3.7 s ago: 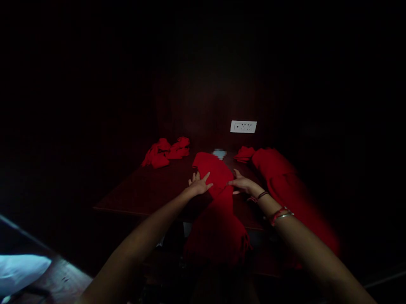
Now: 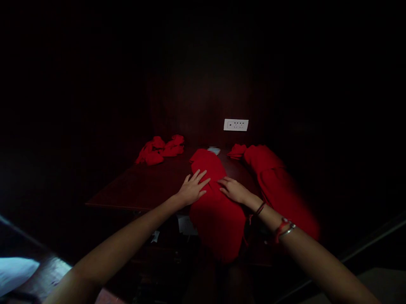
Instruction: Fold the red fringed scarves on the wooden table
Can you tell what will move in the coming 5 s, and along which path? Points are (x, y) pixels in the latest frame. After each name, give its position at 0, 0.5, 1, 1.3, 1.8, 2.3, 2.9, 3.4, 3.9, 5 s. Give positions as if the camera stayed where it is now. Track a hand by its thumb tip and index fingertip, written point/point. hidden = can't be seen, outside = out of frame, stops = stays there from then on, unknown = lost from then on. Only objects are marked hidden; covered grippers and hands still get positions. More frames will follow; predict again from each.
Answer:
red fringed scarf: (214, 198) (212, 196) (211, 193) (210, 194) (209, 193) (208, 191) (208, 186) (211, 195) (210, 194) (207, 196)
left hand: (204, 190)/(208, 180) (202, 183)/(207, 179) (200, 187)/(204, 184) (197, 186)/(200, 184) (198, 187)/(202, 179) (191, 159)/(193, 158) (193, 166)/(192, 159) (191, 168)/(192, 162) (188, 173)/(189, 172) (191, 176)/(191, 171)
right hand: (222, 189)/(218, 183) (221, 181)/(218, 179) (226, 177)/(223, 174) (222, 179)/(219, 173) (211, 180)/(210, 170) unknown

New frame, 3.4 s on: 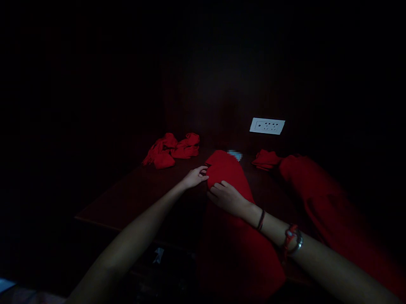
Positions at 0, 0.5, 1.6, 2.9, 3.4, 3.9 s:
red fringed scarf: (233, 220) (233, 219) (229, 220) (233, 224) (233, 228) (232, 220)
left hand: (208, 177)/(208, 168) (204, 183)/(205, 182) (209, 190)/(208, 183) (202, 173)/(202, 173) (206, 171)/(207, 166) (212, 177)/(210, 169)
right hand: (213, 197)/(211, 198) (216, 194)/(214, 194) (229, 195)/(221, 189) (220, 197)/(215, 190) (209, 208)/(206, 209) (221, 192)/(221, 178)

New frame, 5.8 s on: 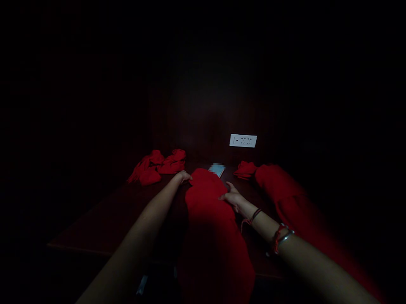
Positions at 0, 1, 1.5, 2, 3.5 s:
red fringed scarf: (213, 220) (287, 206) (285, 205) (285, 218) (318, 234)
left hand: (196, 178)/(194, 176) (247, 169)/(244, 162) (245, 163)/(246, 162) (254, 181)/(252, 185) unknown
right hand: (220, 198)/(226, 182) (289, 178)/(287, 166) (284, 170)/(281, 158) (291, 179)/(311, 175) (359, 238)/(341, 226)

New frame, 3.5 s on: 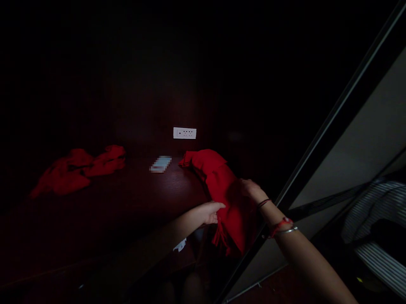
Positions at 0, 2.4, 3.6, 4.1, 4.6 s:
red fringed scarf: (227, 193) (226, 192) (218, 189) (220, 191) (216, 190)
right hand: (243, 188)/(237, 184) (243, 187)/(238, 184) (227, 171)/(226, 165) (230, 169)/(227, 165) (210, 169)/(213, 159)

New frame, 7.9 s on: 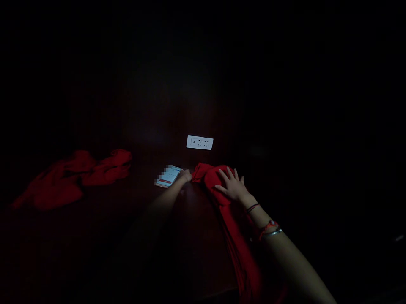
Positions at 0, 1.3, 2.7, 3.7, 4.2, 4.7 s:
crumpled red scarf: (73, 176) (76, 174) (87, 186) (95, 188) stops
left hand: (194, 174)/(193, 174) (82, 194)/(82, 183) (58, 188)/(34, 181) (198, 173)/(196, 175) (197, 168)/(196, 169) (196, 177)/(195, 175)
right hand: (215, 187)/(219, 170) (158, 205)/(163, 202) (128, 194)/(129, 196) (211, 186)/(216, 173) (211, 171)/(213, 161) (206, 181)/(208, 173)

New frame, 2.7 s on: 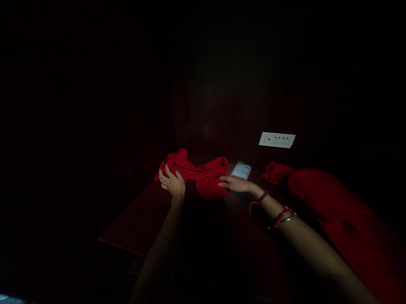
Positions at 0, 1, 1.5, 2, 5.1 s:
left hand: (177, 172)/(167, 166) (274, 174)/(270, 175) (271, 168)/(270, 169) (268, 177)/(266, 176) unknown
right hand: (219, 184)/(217, 186) (297, 192)/(302, 178) (300, 175)/(300, 163) (290, 185)/(289, 176) (286, 164)/(281, 164)

